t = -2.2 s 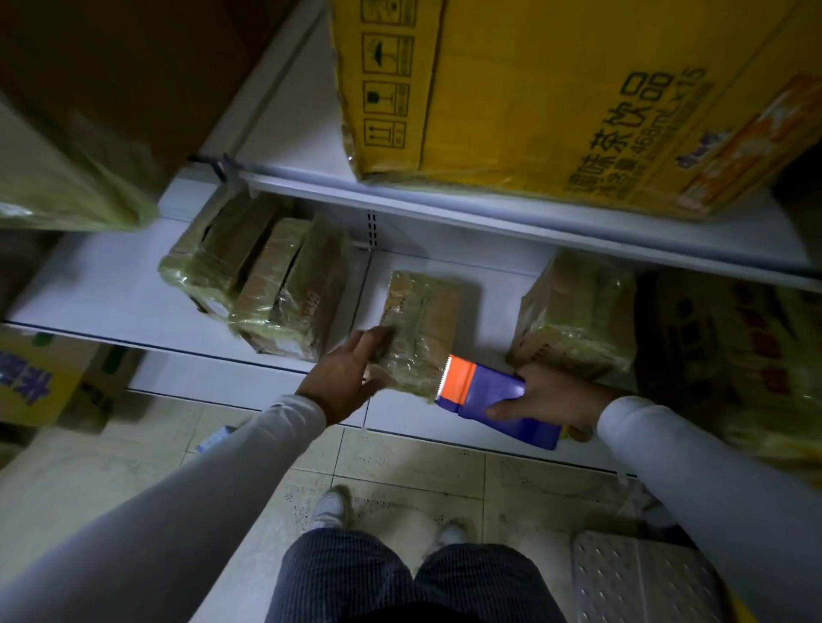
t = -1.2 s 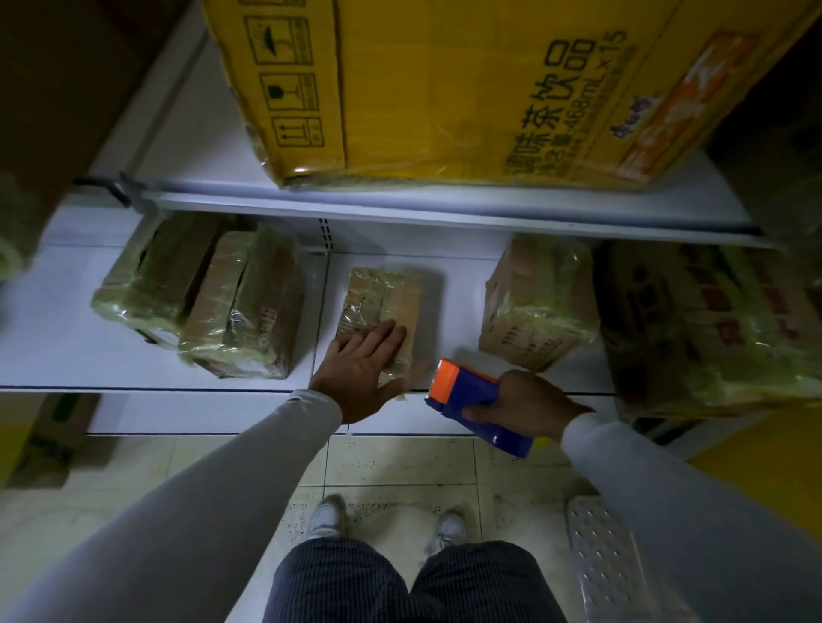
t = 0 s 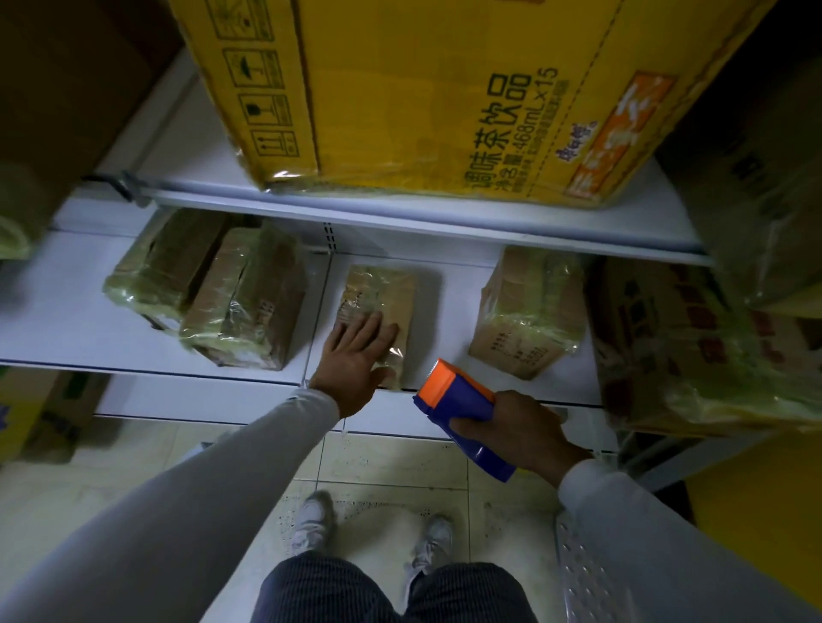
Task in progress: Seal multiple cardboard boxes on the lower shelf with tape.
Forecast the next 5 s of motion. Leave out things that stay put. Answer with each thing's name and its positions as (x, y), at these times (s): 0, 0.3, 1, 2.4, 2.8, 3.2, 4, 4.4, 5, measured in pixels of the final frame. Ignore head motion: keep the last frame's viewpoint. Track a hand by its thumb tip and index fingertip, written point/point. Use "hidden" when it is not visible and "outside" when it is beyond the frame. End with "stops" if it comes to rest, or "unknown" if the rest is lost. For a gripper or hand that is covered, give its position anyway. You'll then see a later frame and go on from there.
blue and orange tape dispenser: (464, 415) (477, 414) (310, 473) (279, 445) (296, 435) (274, 428) (204, 416) (199, 415) (273, 330)
small taped cardboard box: (375, 324) (393, 311) (380, 310) stops
taped cardboard box with white label: (245, 297) (245, 297) (230, 301) (192, 338) (195, 336) (180, 334) (74, 340) stops
left hand: (390, 370)/(392, 323) (389, 341)/(383, 294) (259, 324)/(215, 280) (191, 373)/(211, 291) (189, 342)/(222, 292) (202, 346)/(218, 295) (165, 375)/(198, 363) (144, 376)/(148, 388) (95, 295)/(89, 309)
right hand: (451, 419)/(479, 427) (458, 419)/(489, 432) (296, 476)/(327, 502) (255, 446)/(292, 469) (276, 437)/(304, 451) (254, 431)/(281, 439) (196, 441)/(216, 418) (189, 436)/(213, 418) (259, 345)/(285, 344)

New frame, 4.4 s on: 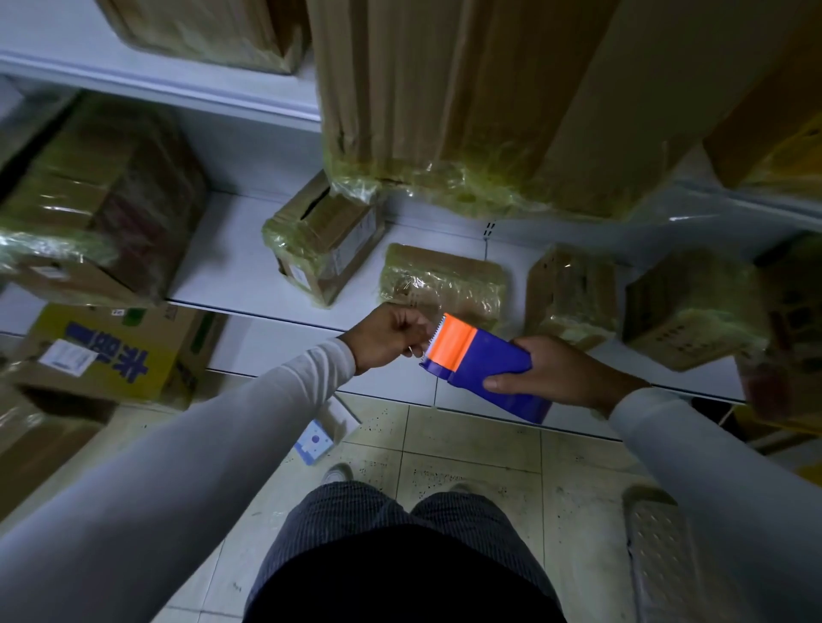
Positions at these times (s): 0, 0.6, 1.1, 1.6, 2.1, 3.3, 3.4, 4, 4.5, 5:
blue and orange tape dispenser: (487, 367) (556, 301) (536, 298) (530, 304) (499, 316) (508, 397) (511, 400) (530, 400) (527, 371) (545, 379)
left hand: (423, 331)/(432, 341) (361, 258)/(363, 269) (359, 272)/(362, 277) (375, 265)/(355, 261) (403, 265)/(402, 238) (460, 309)/(453, 263) (467, 311)/(460, 265) (476, 312)/(459, 263) (461, 341)/(435, 275) (488, 317)/(454, 267)
right hand: (487, 383)/(492, 371) (555, 313)/(553, 314) (530, 305)/(529, 304) (524, 311)/(524, 309) (484, 321)/(494, 326) (491, 395)/(518, 400) (494, 396)/(523, 407) (515, 398)/(539, 413) (517, 372)/(530, 382) (536, 380)/(553, 393)

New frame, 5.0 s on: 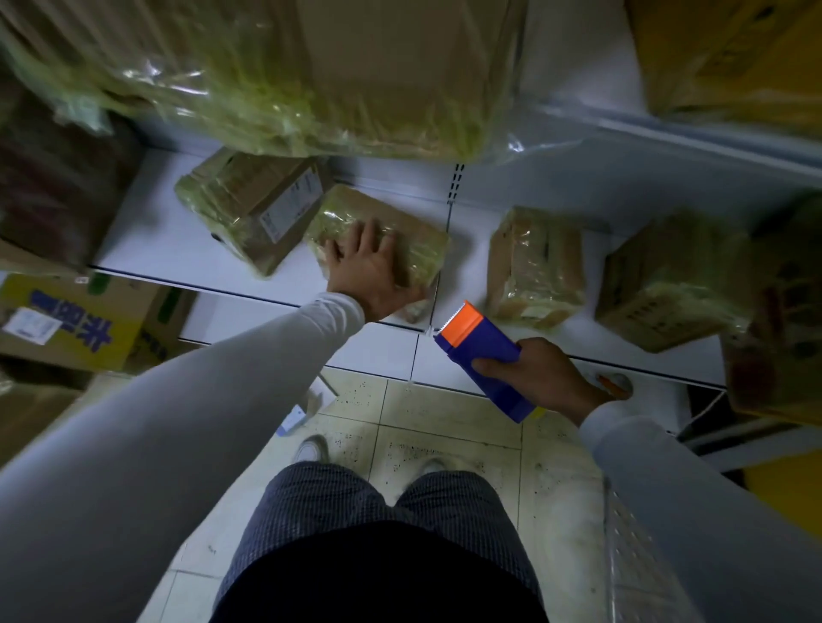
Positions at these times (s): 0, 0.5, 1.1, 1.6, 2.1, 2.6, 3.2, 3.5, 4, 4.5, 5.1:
blue and orange tape dispenser: (487, 360) (451, 373) (416, 355) (420, 337) (498, 312) (482, 308) (456, 321) (416, 326) (437, 349) (442, 340) (471, 374)
taped cardboard box with white label: (378, 247) (379, 253) (368, 248) (368, 248) (368, 248) (368, 248) (364, 254) (340, 250) (341, 249) (343, 249) (364, 260)
left hand: (426, 290)/(393, 232) (363, 303)/(387, 234) (361, 307)/(380, 301) (323, 297)/(331, 305) (312, 282)/(322, 286) (330, 277)/(309, 262) (336, 279)/(346, 252) (339, 302)/(350, 244) (349, 294)/(369, 253) (358, 305)/(372, 254) (327, 284)/(358, 246)
right hand: (473, 361)/(497, 376) (439, 377)/(459, 386) (408, 379)/(425, 359) (415, 354)/(433, 342) (484, 329)/(491, 310) (466, 319)/(482, 307) (439, 328)/(461, 315) (400, 335)/(424, 332) (424, 357)/(446, 356) (418, 350)/(446, 332) (454, 373)/(490, 389)

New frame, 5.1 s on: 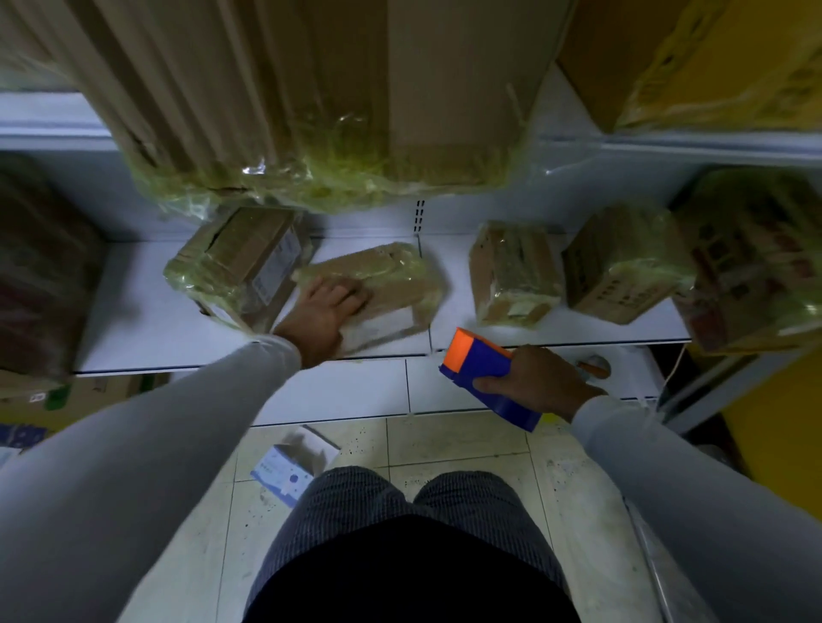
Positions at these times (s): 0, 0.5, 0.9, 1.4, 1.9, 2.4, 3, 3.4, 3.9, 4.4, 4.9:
blue and orange tape dispenser: (489, 378) (488, 381) (478, 377) (455, 376) (415, 386) (439, 364) (470, 347) (456, 343) (448, 348) (494, 356) (476, 380)
taped cardboard box with white label: (370, 298) (342, 294) (365, 295) (368, 297) (363, 295) (363, 295) (363, 295) (363, 295) (369, 290) (367, 292) (361, 291)
left hand: (335, 329)/(356, 288) (412, 330)/(377, 292) (350, 347)/(366, 309) (356, 341)/(362, 300) (352, 374)/(372, 370) (302, 337)/(308, 344) (310, 340)/(313, 342) (338, 342)/(326, 305) (373, 335)/(357, 276) (373, 331)/(389, 296) (382, 335)/(382, 295)
right hand: (474, 381)/(509, 387) (474, 387)/(509, 394) (467, 384)/(486, 385) (449, 389)/(464, 378) (415, 409)/(424, 385) (440, 378)/(452, 363) (458, 358)/(470, 345) (447, 355)/(462, 344) (434, 360)/(457, 351) (478, 364)/(489, 351) (453, 381)/(462, 351)

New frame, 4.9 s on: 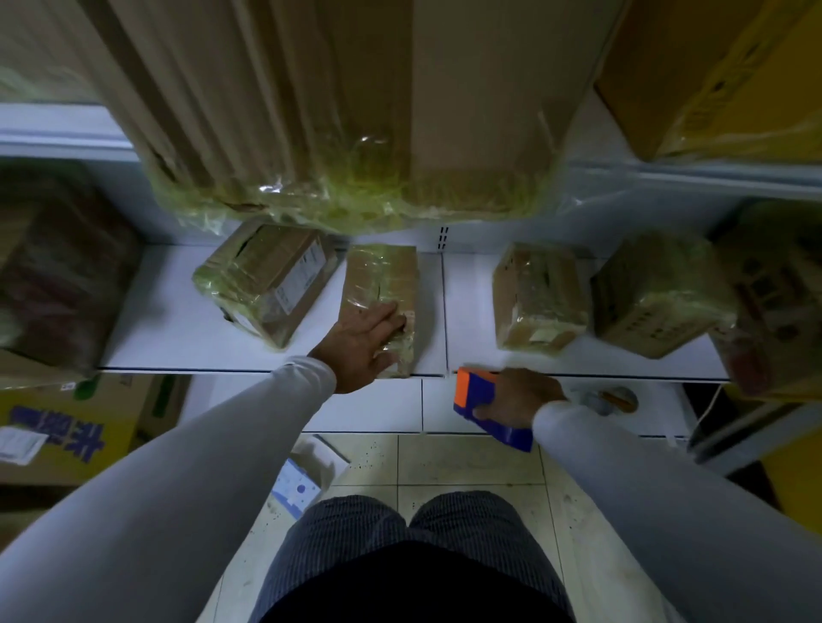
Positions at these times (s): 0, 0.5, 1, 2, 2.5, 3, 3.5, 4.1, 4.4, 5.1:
blue and orange tape dispenser: (492, 407) (497, 407) (488, 397) (347, 449) (327, 408) (281, 367) (195, 343) (192, 320) (212, 304) (273, 279)
taped cardboard box with white label: (379, 307) (378, 305) (380, 309) (403, 280) stops
taped cardboard box with split seam and label: (266, 279) (266, 279) (266, 279) (255, 270) (229, 304) (205, 307) (126, 283) stops
left hand: (398, 353)/(400, 313) (420, 346)/(404, 295) (389, 367)/(382, 315) (264, 311)/(248, 257) (186, 326)/(205, 266) (166, 329)/(197, 272) (146, 300)/(174, 284) (149, 300)/(146, 301) (120, 282)/(117, 286) (114, 282)/(103, 285)
right hand: (467, 407)/(479, 375) (479, 409)/(502, 410) (474, 400)/(502, 405) (332, 451)/(372, 477) (307, 413)/(343, 428) (263, 379)/(297, 382) (170, 357)/(215, 357) (175, 340)/(203, 320) (195, 321)/(231, 309) (248, 284)/(285, 291)

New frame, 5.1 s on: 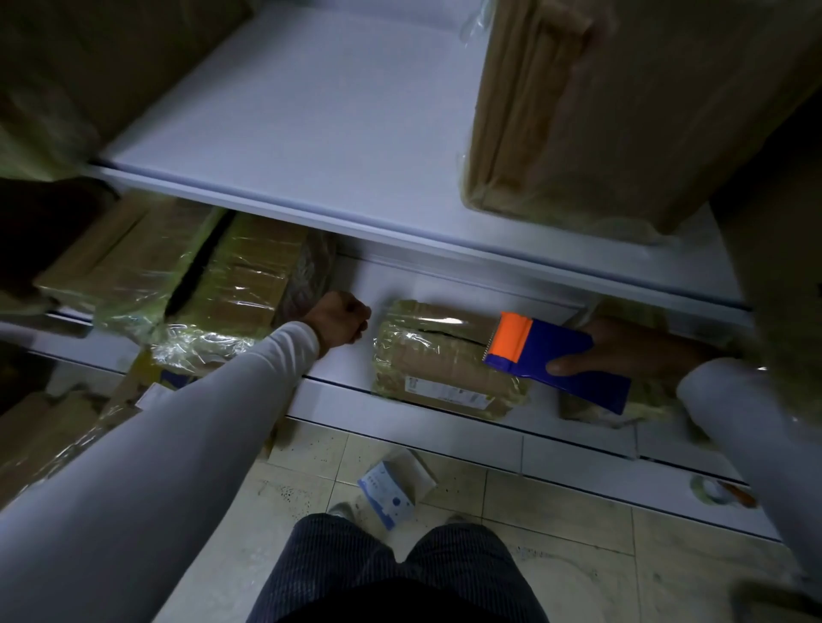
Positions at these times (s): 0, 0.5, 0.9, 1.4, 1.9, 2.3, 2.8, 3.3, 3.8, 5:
blue and orange tape dispenser: (556, 361) (542, 364) (522, 371) (492, 376) (523, 415) (521, 422) (538, 438) (501, 455) (531, 458) (455, 441)
taped cardboard box with split seam and label: (447, 358) (447, 358) (437, 354) (404, 350) (408, 350) (393, 341) (388, 340) (392, 337) (430, 335) (422, 325)
left hand: (363, 314)/(364, 320) (372, 315)/(347, 304) (387, 325)/(380, 315) (404, 329)/(407, 303) (414, 335)/(409, 305) (439, 354)/(441, 320) (439, 353)/(442, 319) (455, 363)/(442, 320) (447, 391)/(472, 347) (388, 408)/(407, 411)
right hand: (549, 369)/(549, 368) (529, 369)/(540, 359) (509, 378)/(514, 373) (487, 386)/(496, 381) (507, 418)/(515, 416) (504, 424)/(524, 437) (520, 438)/(537, 444) (481, 451)/(509, 462) (515, 457)/(543, 480) (450, 461)/(463, 442)

